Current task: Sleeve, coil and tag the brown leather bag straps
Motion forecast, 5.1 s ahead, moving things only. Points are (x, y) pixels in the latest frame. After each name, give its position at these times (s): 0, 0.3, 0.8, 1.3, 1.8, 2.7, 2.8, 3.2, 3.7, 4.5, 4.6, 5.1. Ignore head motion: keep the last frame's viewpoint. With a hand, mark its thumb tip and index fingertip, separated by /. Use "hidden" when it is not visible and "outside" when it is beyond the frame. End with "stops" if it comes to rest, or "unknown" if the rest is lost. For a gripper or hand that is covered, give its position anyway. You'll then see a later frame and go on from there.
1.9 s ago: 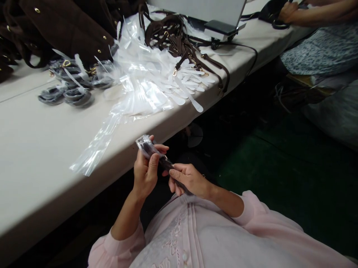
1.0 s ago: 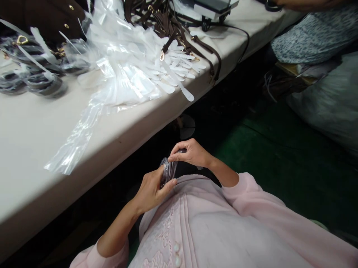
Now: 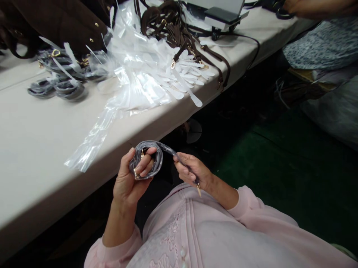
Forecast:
brown strap in clear sleeve: (149, 156) (152, 156) (158, 148) (161, 149) (165, 162) (162, 179) (161, 180) (157, 169) (162, 169) (160, 160) (161, 159) (172, 171)
left hand: (137, 147)/(156, 150) (137, 146)/(157, 147) (161, 154)/(163, 143) (173, 157)/(167, 142) (173, 165)/(175, 169) (165, 187)/(167, 188) (161, 184)/(167, 184) (151, 170)/(160, 168) (166, 169)/(162, 158) (153, 160)/(150, 155) (156, 159)/(153, 154) (168, 164)/(170, 174)
right hand: (177, 155)/(174, 161) (172, 158)/(172, 166) (177, 148)/(165, 153) (167, 161)/(165, 161) (171, 179)/(170, 165) (164, 166)/(154, 169) (165, 162)/(155, 165) (164, 171)/(159, 152) (168, 165)/(158, 152) (164, 161)/(163, 147) (165, 160)/(163, 147) (171, 167)/(151, 154)

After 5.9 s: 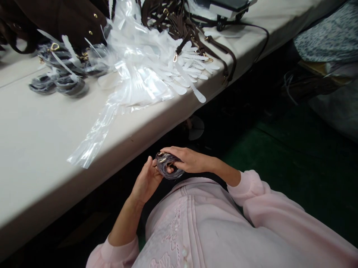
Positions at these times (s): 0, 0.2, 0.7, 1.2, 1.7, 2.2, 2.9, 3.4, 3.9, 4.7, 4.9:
brown strap in clear sleeve: (169, 166) (168, 171) (173, 175) (173, 175) (176, 177) (179, 182) (171, 171) (151, 153) (152, 152) (158, 152) (162, 155)
white serrated plastic tie tag: (191, 84) (191, 84) (191, 84) (191, 84) (191, 84) (191, 84) (194, 85) (191, 83) (172, 157) (177, 163) (174, 163)
left hand: (155, 156)/(169, 163) (156, 159)/(170, 166) (160, 167)/(171, 169) (164, 168)/(174, 175) (170, 168)/(179, 174) (172, 169)/(179, 176) (161, 164)/(165, 174) (134, 151)/(140, 156) (140, 155)/(151, 156) (150, 159)/(155, 150) (152, 157)/(158, 149)
right hand: (174, 163)/(159, 153) (172, 166)/(155, 164) (174, 168)/(159, 169) (175, 171)/(162, 169) (170, 181)/(162, 170) (170, 178)/(167, 176) (198, 87)/(203, 84) (191, 84)/(194, 84) (171, 158)/(174, 158) (174, 166)/(178, 166) (171, 162)/(173, 162)

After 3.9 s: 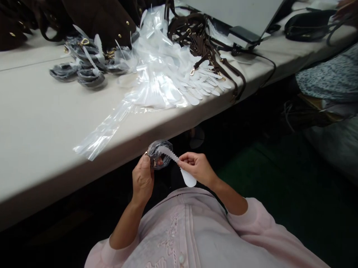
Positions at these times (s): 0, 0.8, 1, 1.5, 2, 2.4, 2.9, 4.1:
brown strap in clear sleeve: (160, 154) (165, 156) (167, 158) (165, 155) (162, 151) (163, 153) (177, 159) (187, 177)
white serrated plastic tie tag: (178, 162) (180, 170) (178, 168) (179, 159) (188, 174) (187, 191) (194, 184) (191, 189)
left hand: (148, 155)/(158, 158) (157, 160)/(161, 153) (159, 159)/(164, 153) unknown
right hand: (177, 163)/(178, 163) (177, 172)/(180, 173) (175, 167)/(177, 167) (181, 176)/(170, 167) (185, 176)/(182, 175) (181, 171)/(176, 172) (184, 166)/(177, 175) (182, 179)/(185, 181)

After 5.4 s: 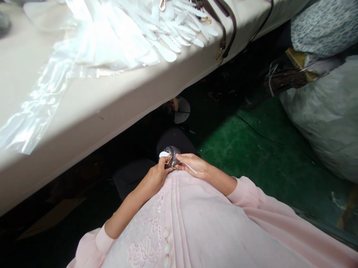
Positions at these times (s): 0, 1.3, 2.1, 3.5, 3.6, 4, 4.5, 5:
brown strap in clear sleeve: (172, 156) (170, 152) (165, 154) (171, 155) stops
white serrated plastic tie tag: (180, 162) (178, 159) (181, 167) hidden hidden hidden hidden (166, 159)
left hand: (172, 168)/(172, 159) (170, 164)/(170, 164) (172, 163)/(168, 160) (171, 160)/(167, 162) stops

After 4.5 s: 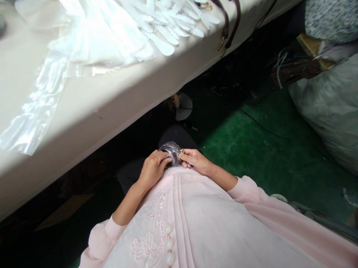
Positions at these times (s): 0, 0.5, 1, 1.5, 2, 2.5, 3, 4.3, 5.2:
brown strap in clear sleeve: (171, 153) (171, 153) (171, 153) (178, 152) (184, 156) (182, 156) (181, 156) (174, 162) (174, 164)
white serrated plastic tie tag: hidden (167, 157) (171, 153) (173, 150) (185, 168) (179, 158) (177, 152) (170, 153) (172, 155)
left hand: (171, 158)/(172, 160) (172, 158)/(174, 156) (170, 157)/(172, 151) (177, 153)/(175, 149) (180, 156)/(179, 165) (178, 154)/(174, 160) (175, 152)/(171, 160) (173, 156)/(170, 156) (170, 156)/(172, 157)
right hand: (179, 155)/(179, 159) (180, 156)/(178, 160) (175, 155)/(178, 160) (180, 154)/(183, 159) (178, 153)/(181, 167) (186, 171)/(186, 155) (182, 173)/(175, 174) (172, 155)/(173, 156) (170, 157)/(176, 156)

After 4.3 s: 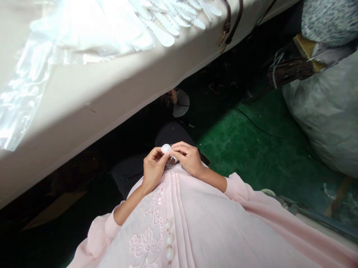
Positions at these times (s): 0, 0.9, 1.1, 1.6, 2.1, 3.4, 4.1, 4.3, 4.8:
brown strap in clear sleeve: (172, 159) (172, 161) (172, 162) (169, 161) (168, 160) (152, 149) (151, 148) stops
white serrated plastic tie tag: (167, 150) (170, 152) (171, 152) (169, 156) (170, 157) (164, 157) (153, 156) stops
left hand: (170, 153)/(168, 153) (168, 152)/(169, 154) (170, 157)/(173, 156) (169, 155)/(171, 155) (169, 156)/(169, 160) (168, 161)/(164, 167) (150, 160)/(143, 172) (155, 161)/(148, 174) (152, 158)/(147, 171)
right hand: (170, 152)/(171, 153) (167, 154)/(174, 153) (170, 155)/(170, 150) (168, 156)/(171, 157) (169, 155)/(172, 162) (165, 157)/(170, 162) (156, 152)/(162, 157) stops

